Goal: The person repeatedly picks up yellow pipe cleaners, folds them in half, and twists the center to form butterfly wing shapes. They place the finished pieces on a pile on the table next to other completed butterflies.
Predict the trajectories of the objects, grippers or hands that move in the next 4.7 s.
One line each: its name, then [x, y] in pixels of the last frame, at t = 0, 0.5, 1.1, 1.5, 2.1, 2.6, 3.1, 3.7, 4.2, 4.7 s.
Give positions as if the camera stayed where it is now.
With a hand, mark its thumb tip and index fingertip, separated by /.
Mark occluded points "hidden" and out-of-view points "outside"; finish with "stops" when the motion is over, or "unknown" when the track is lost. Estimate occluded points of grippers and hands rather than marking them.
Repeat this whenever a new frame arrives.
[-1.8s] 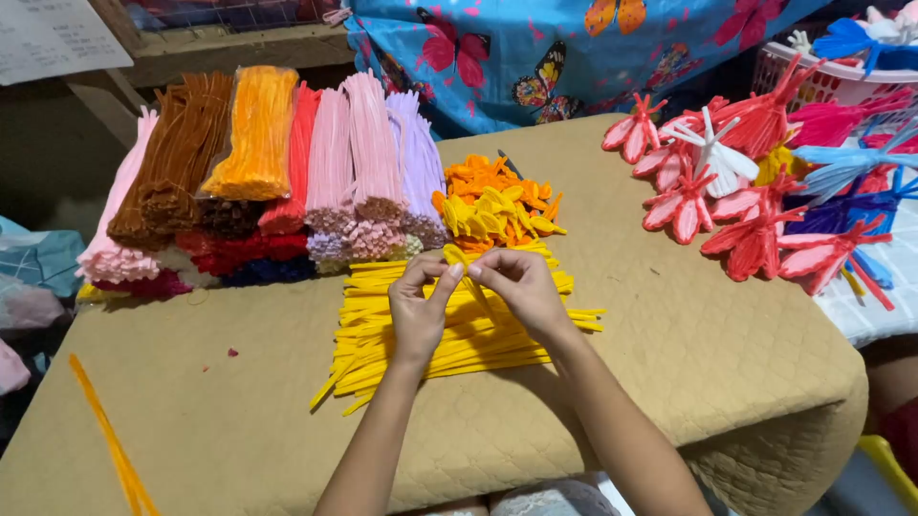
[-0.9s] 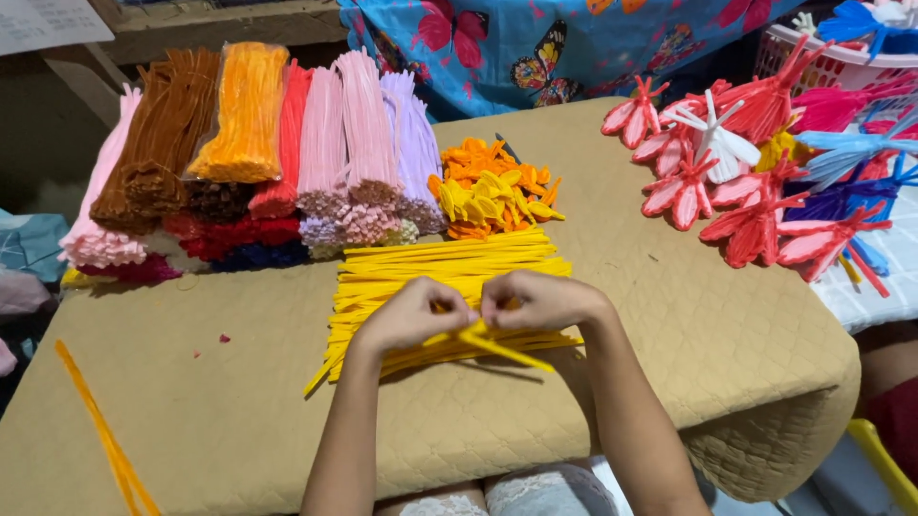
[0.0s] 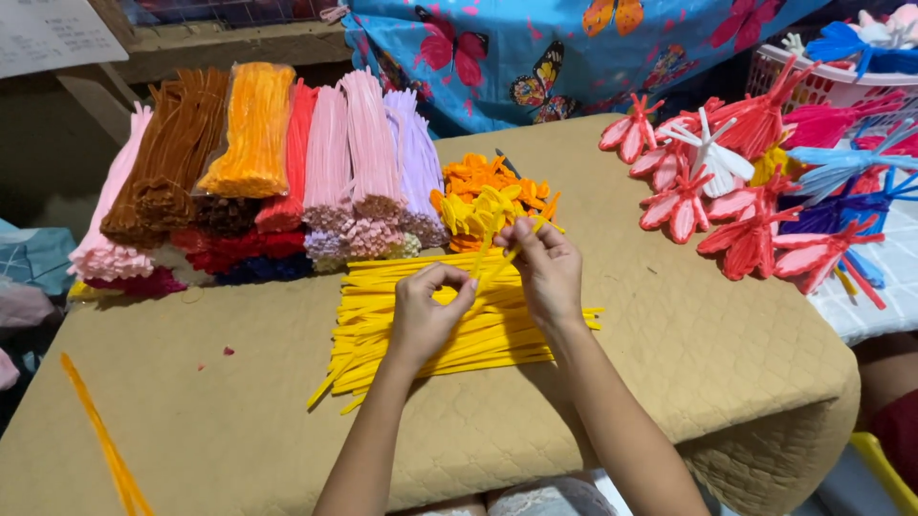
yellow pipe cleaner: [479, 275] [480, 277] [475, 269] [477, 271] [476, 273] [474, 272] [467, 273] [486, 278] [502, 282] [474, 266]
left hand: [475, 284]/[473, 285] [477, 283]/[473, 283] [471, 281]/[474, 286] [474, 281]/[476, 287] [474, 285]/[476, 288] [469, 285]/[469, 287] [463, 289]/[469, 286] [482, 290]/[482, 296] [495, 302]/[493, 307] [472, 285]/[472, 288]
right hand: [519, 225]/[517, 225] [517, 225]/[524, 217] [488, 273]/[486, 275] [486, 278]/[484, 280] [484, 277]/[485, 281] [481, 281]/[480, 283] [474, 279]/[474, 263] [494, 251]/[492, 258] [512, 238]/[508, 242] [475, 271]/[475, 270]

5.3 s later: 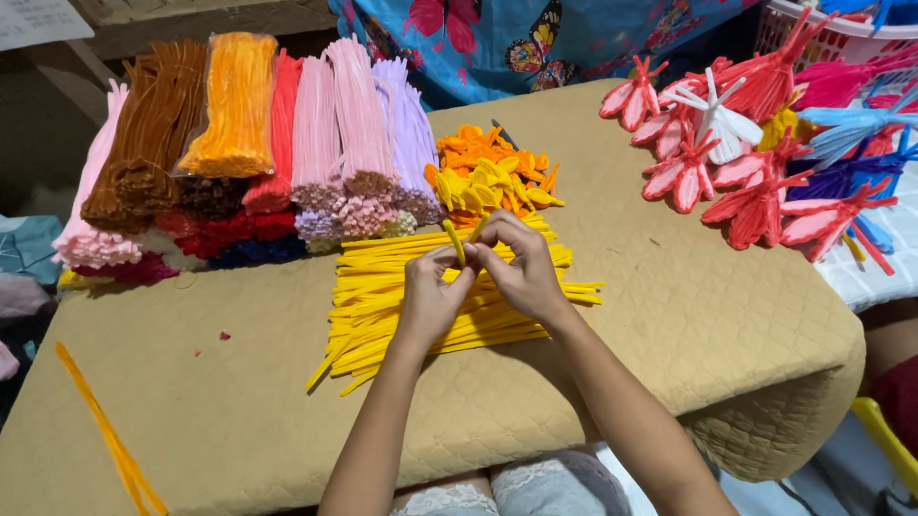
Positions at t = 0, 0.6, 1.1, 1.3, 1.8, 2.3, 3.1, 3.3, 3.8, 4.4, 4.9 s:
yellow pipe cleaner: [462, 255] [464, 247] [456, 242] [459, 244] [465, 249] [459, 248] [466, 284] [467, 267] [456, 236] [440, 234] [407, 230]
left hand: [477, 255]/[484, 267] [480, 252]/[480, 245] [462, 242]/[459, 236] [471, 245]/[470, 240] [475, 259]/[474, 262] [474, 252]/[476, 250] [471, 295]/[466, 297] [469, 279]/[464, 281] [449, 236]/[453, 243] [436, 226]/[443, 239] [395, 224]/[403, 246]
right hand: [467, 242]/[472, 254] [477, 231]/[477, 227] [468, 239]/[470, 229] [471, 241]/[474, 226] [471, 240]/[472, 249] [468, 242]/[472, 238] [513, 209]/[484, 213] [474, 250]/[469, 245] [469, 242]/[469, 231] [453, 252]/[450, 244] [487, 238]/[486, 223]

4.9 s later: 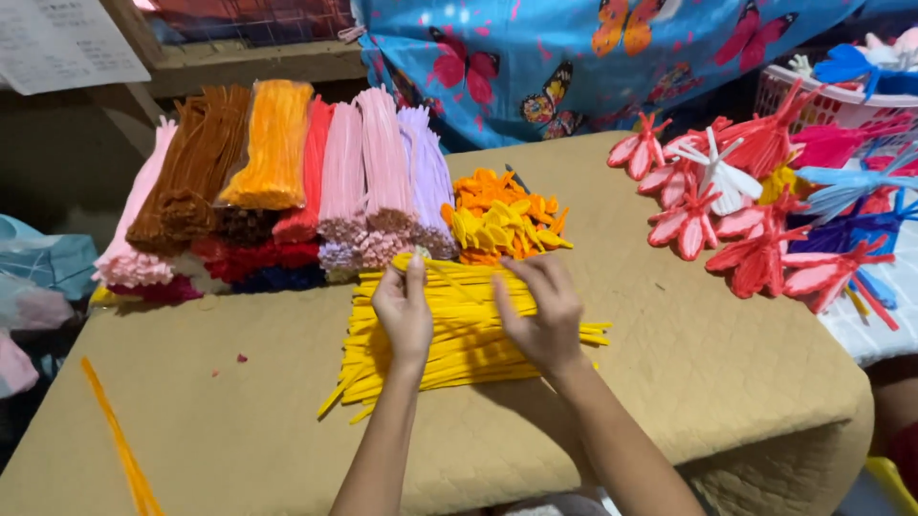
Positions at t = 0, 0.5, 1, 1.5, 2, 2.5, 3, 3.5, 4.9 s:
yellow pipe cleaner: [426, 265] [456, 273] [465, 282] [473, 279] [482, 274] [491, 269] [482, 285] [490, 291] [469, 271]
left hand: [415, 259]/[421, 281] [450, 269]/[455, 292] [459, 277]/[462, 295] [465, 278]/[466, 298] [461, 271]/[468, 277] [452, 271]/[457, 255] [473, 289]/[469, 291] [484, 303]/[483, 308] [473, 276]/[480, 293]
right hand: [501, 277]/[502, 263] [483, 281]/[470, 284] [479, 283]/[477, 283] [486, 283]/[478, 272] [487, 276]/[492, 281] [514, 263]/[512, 269] [498, 285]/[494, 291] [502, 280]/[496, 279] [478, 285]/[476, 281]

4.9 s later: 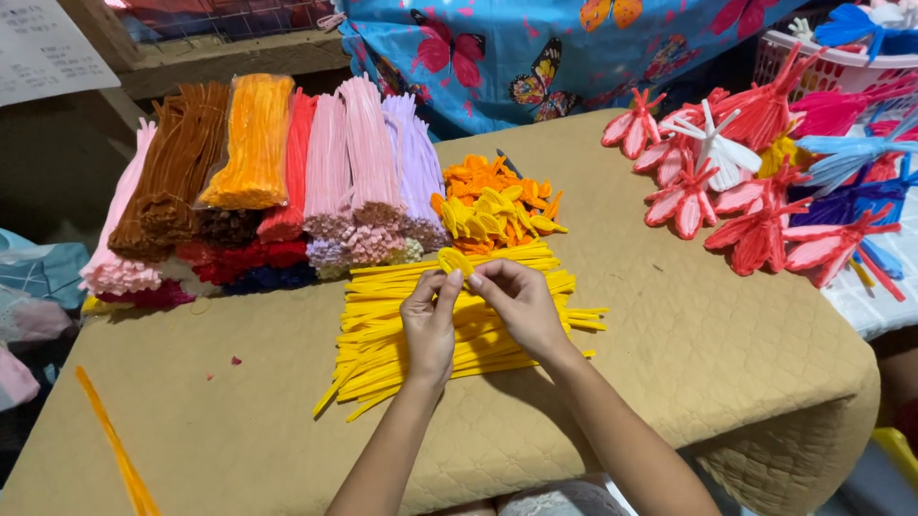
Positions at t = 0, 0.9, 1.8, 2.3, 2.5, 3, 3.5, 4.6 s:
yellow pipe cleaner: [458, 264] [464, 283] [437, 280] stops
left hand: [461, 269]/[469, 286] [458, 283]/[459, 288] [441, 270]/[438, 302] [442, 270]/[438, 303] [447, 271]/[443, 303] [457, 273]/[449, 279] [451, 275]/[430, 261] [452, 270]/[425, 246]
right hand: [468, 278]/[466, 274] [471, 287]/[470, 283] [458, 289]/[451, 275] [457, 293]/[453, 274] [463, 286]/[456, 276] [468, 279]/[464, 277] [466, 282]/[462, 278] [471, 288]/[458, 280]

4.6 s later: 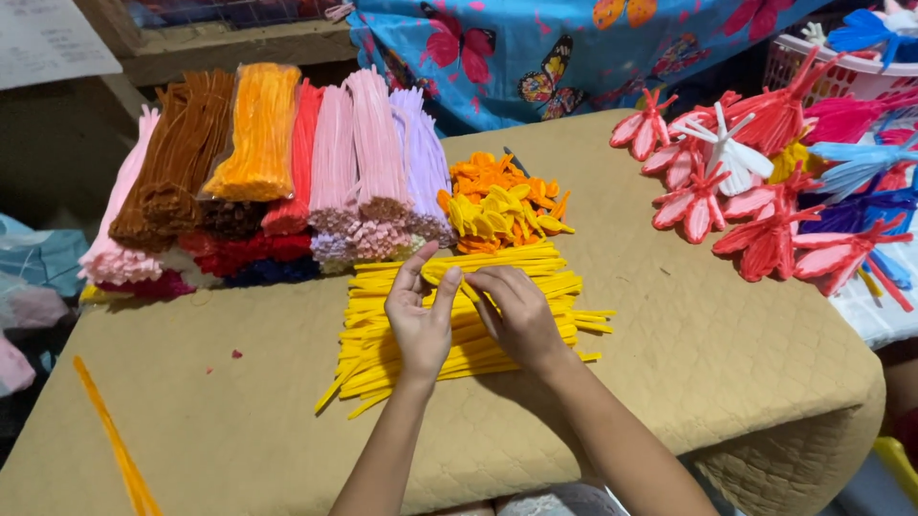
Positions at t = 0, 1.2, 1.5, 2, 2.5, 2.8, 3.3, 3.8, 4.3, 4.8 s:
yellow pipe cleaner: [448, 272] [445, 272] [447, 275] [440, 271] [436, 269] [436, 269] [439, 265] [452, 277] [490, 207] hidden
left hand: [459, 268]/[433, 242] [459, 269]/[432, 236] [463, 270]/[434, 231] [453, 265]/[423, 228] [449, 261]/[421, 225] [446, 260]/[421, 229] [439, 260]/[434, 252] [453, 259]/[452, 253] [396, 225]/[388, 208] [378, 197]/[371, 183]
right hand: [477, 286]/[465, 277] [461, 294]/[470, 265] [472, 281]/[471, 298] [466, 282]/[462, 283] [467, 276]/[464, 287] [458, 291]/[463, 277] [469, 281]/[466, 283] [464, 289]/[461, 286] [507, 201]/[506, 197] [454, 295]/[452, 295]

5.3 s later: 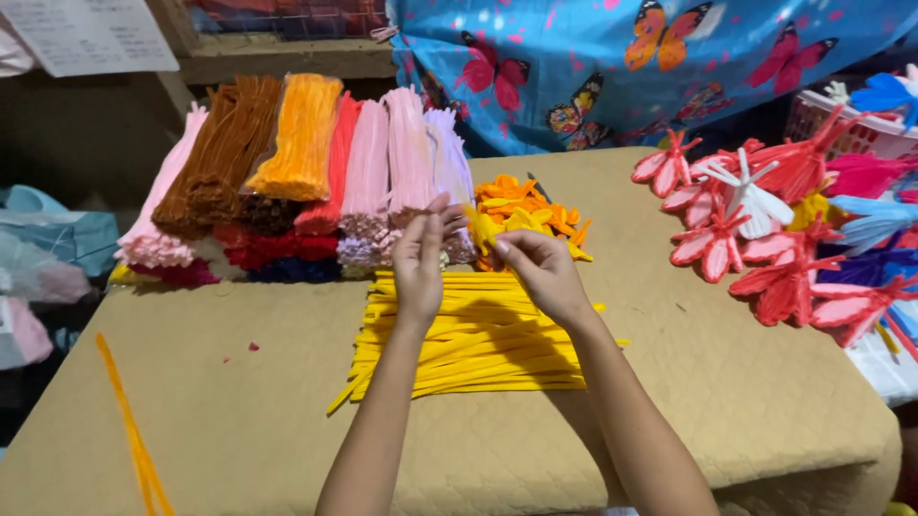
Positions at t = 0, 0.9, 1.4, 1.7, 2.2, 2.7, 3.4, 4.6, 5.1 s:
yellow pipe cleaner: [485, 229] [481, 248] [504, 266] [505, 274] [477, 262] [434, 245] [420, 246] [523, 238] [500, 251]
left hand: [435, 219]/[449, 196] [389, 212]/[398, 210] [495, 243]/[496, 238] [497, 245]/[496, 234] [464, 236]/[473, 240] [390, 226]/[399, 223] [392, 223]/[402, 220] [493, 239]/[487, 234] [486, 235]/[483, 237]
right hand: [498, 245]/[487, 244] [585, 204]/[584, 209] [514, 233]/[536, 225] [501, 242]/[530, 236] [487, 251]/[495, 239] [464, 275]/[472, 249] [459, 288]/[459, 285] [497, 235]/[501, 252] [495, 249]/[497, 241]

